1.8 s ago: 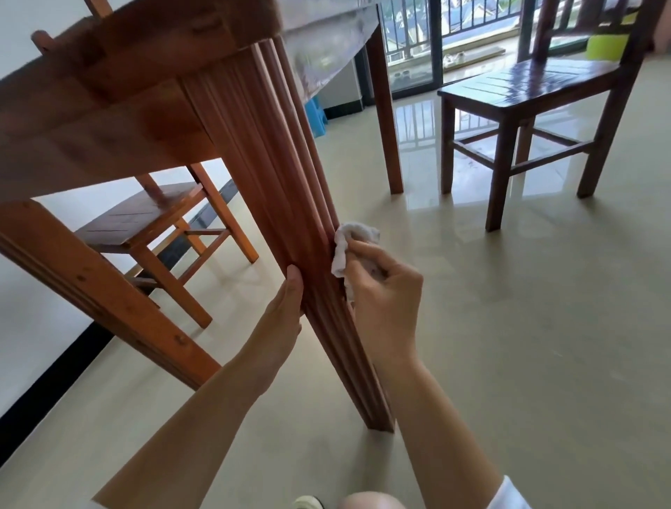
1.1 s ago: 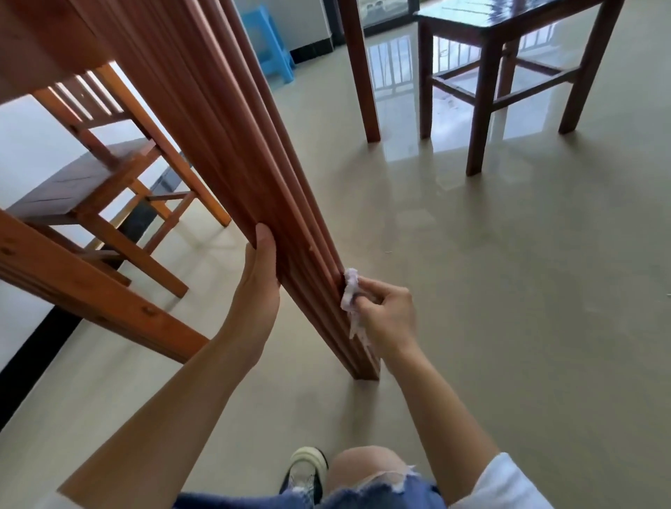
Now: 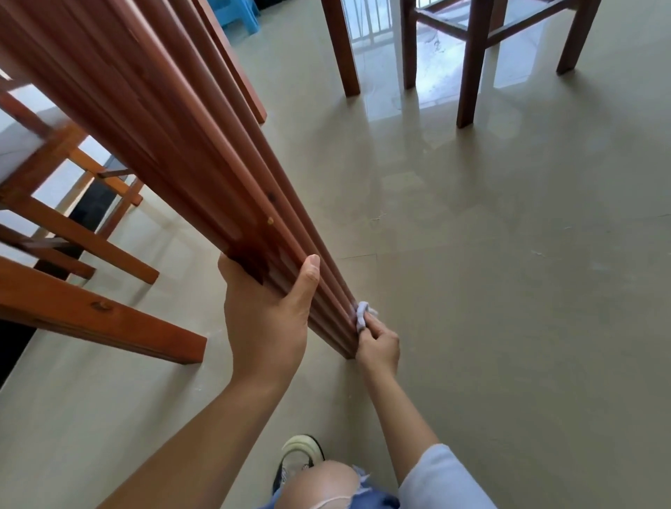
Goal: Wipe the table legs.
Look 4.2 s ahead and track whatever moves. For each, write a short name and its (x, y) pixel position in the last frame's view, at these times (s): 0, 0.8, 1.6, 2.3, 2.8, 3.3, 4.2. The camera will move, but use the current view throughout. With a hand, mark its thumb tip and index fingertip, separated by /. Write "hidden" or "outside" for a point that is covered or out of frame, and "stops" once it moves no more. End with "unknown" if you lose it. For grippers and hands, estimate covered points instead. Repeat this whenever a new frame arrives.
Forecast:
white wiping cloth: (363, 315) (368, 331) (476, 191) hidden hidden hidden outside
left hand: (320, 256)/(261, 231) (318, 259)/(263, 231) (367, 196)/(304, 207) unknown
right hand: (361, 324)/(353, 309) (368, 325)/(357, 335) (472, 189)/(441, 152) unknown

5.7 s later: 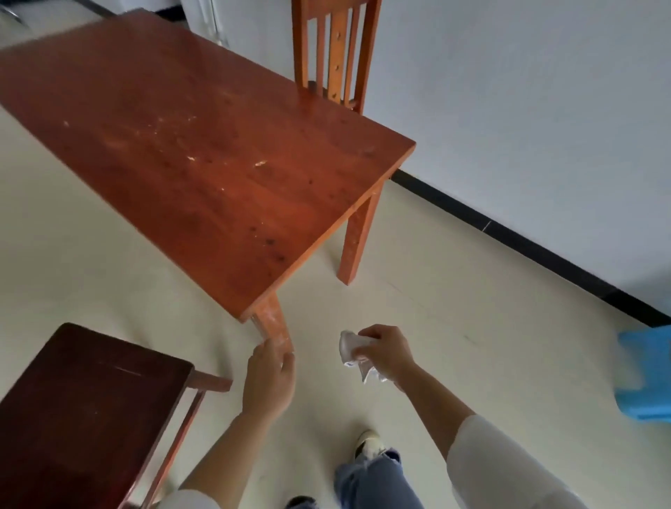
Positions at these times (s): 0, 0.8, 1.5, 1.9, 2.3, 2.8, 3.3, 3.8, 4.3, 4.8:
white wiping cloth: (355, 353) (271, 293) (269, 306) (281, 313) (280, 344) (281, 345) (281, 350) (282, 368) (294, 362) (225, 321)
left hand: (288, 349)/(281, 337) (252, 312)/(250, 301) (248, 308)/(244, 293) (261, 322)/(252, 303) (259, 323)/(246, 303) (267, 332)/(257, 316) (266, 332)/(256, 316) (266, 333)/(254, 316) (268, 335)/(255, 319) (232, 328)/(251, 313)
right hand: (357, 357)/(354, 343) (274, 297)/(273, 293) (272, 311)/(270, 310) (283, 314)/(283, 313) (288, 343)/(282, 344) (283, 346)/(281, 349) (283, 351)/(283, 350) (287, 361)/(284, 359) (288, 356)/(287, 352) (245, 321)/(232, 322)

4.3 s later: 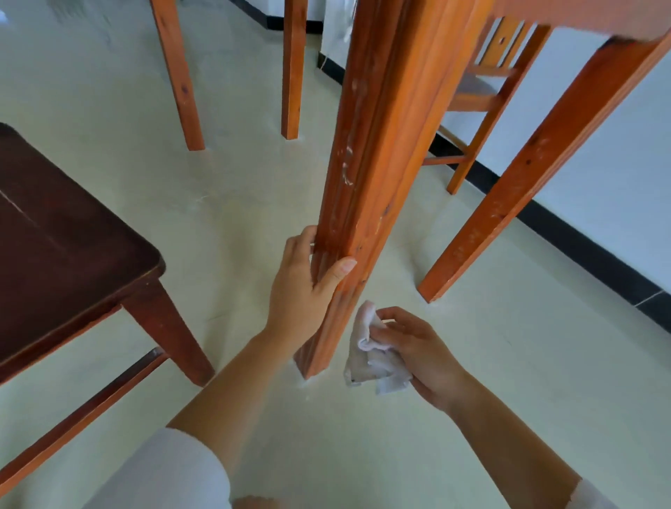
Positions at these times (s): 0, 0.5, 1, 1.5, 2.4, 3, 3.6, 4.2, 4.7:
white wiping cloth: (373, 355) (322, 49) (333, 145) (310, 249) (307, 313) (298, 343) (352, 356) (501, 270) (433, 180)
left hand: (352, 257)/(327, 229) (284, 210)/(321, 221) (277, 214)/(320, 225) (279, 214)/(318, 228) (294, 250)/(317, 260) (294, 265)/(318, 264) (308, 282)/(319, 266) (419, 278)/(394, 271) (377, 230)/(350, 249)
right hand: (366, 336)/(364, 327) (384, 70)/(344, 51) (379, 172)/(345, 140) (328, 250)/(332, 248) (323, 333)/(320, 318) (303, 367)/(302, 352) (364, 368)/(346, 364) (516, 268)/(493, 269) (434, 165)/(424, 153)

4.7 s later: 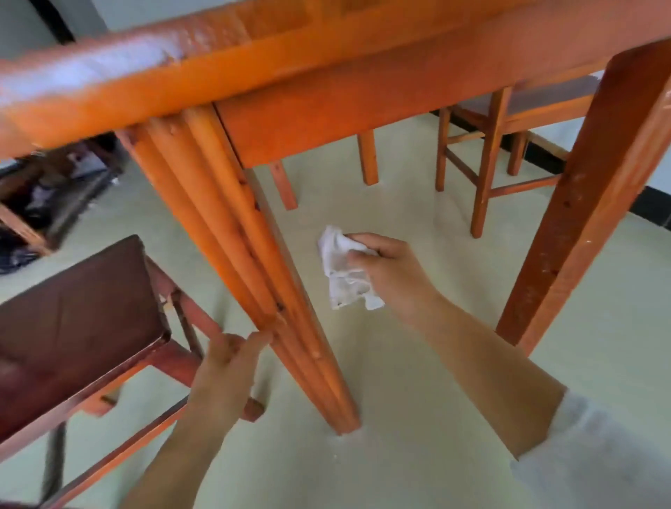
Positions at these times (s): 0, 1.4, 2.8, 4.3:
white wiping cloth: (347, 269) (336, 365) (547, 330) (600, 220)
left hand: (277, 326)/(263, 339) (304, 342)/(311, 347) (495, 273)/(484, 289) (571, 172)/(575, 171)
right hand: (349, 254)/(331, 245) (332, 351)/(331, 368) (559, 335)/(538, 323) (562, 255)/(602, 214)

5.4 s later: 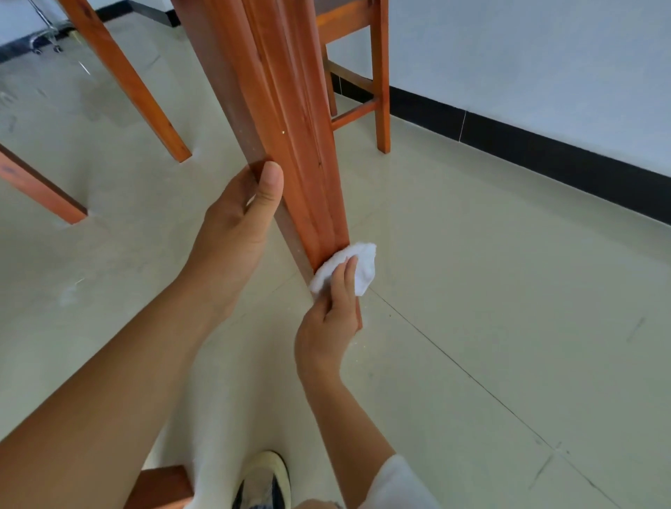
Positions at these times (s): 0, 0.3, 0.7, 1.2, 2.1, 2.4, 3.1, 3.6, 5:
white wiping cloth: (346, 269) (347, 331) (336, 357) (339, 257) (194, 57) (235, 158) (299, 281) (306, 289) (364, 129)
left hand: (278, 154)/(293, 153) (277, 168)/(294, 169) (278, 175)/(277, 218) (263, 158)/(280, 166) (158, 142)/(257, 171) (172, 148)/(259, 176) (177, 152)/(265, 170) (193, 165)/(265, 175) (234, 95)/(256, 101)
right hand: (322, 283)/(330, 256) (347, 340)/(336, 328) (343, 357)/(331, 353) (363, 257)/(328, 246) (266, 145)/(245, 109) (279, 222)/(275, 189) (351, 320)/(346, 317) (348, 323)/(345, 315) (361, 127)/(345, 63)

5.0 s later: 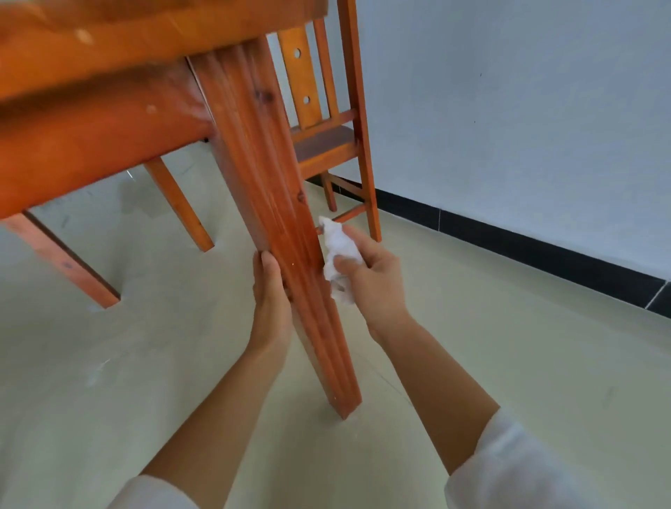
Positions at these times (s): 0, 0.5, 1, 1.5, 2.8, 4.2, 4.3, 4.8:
white wiping cloth: (339, 260) (316, 191) (310, 166) (291, 166) (347, 348) (341, 398) (347, 397) (387, 366)
left hand: (266, 249)/(276, 242) (266, 248)/(276, 233) (276, 277)/(281, 249) (282, 225)/(262, 259) (298, 293)/(288, 307) (298, 296)/(330, 307) (308, 290)/(322, 309) (304, 300)/(297, 309)
right hand: (337, 259)/(327, 228) (312, 188)/(292, 163) (319, 173)/(297, 163) (293, 161)/(265, 148) (343, 342)/(337, 345) (343, 394)/(337, 381) (346, 393)/(335, 380) (380, 358)/(376, 357)

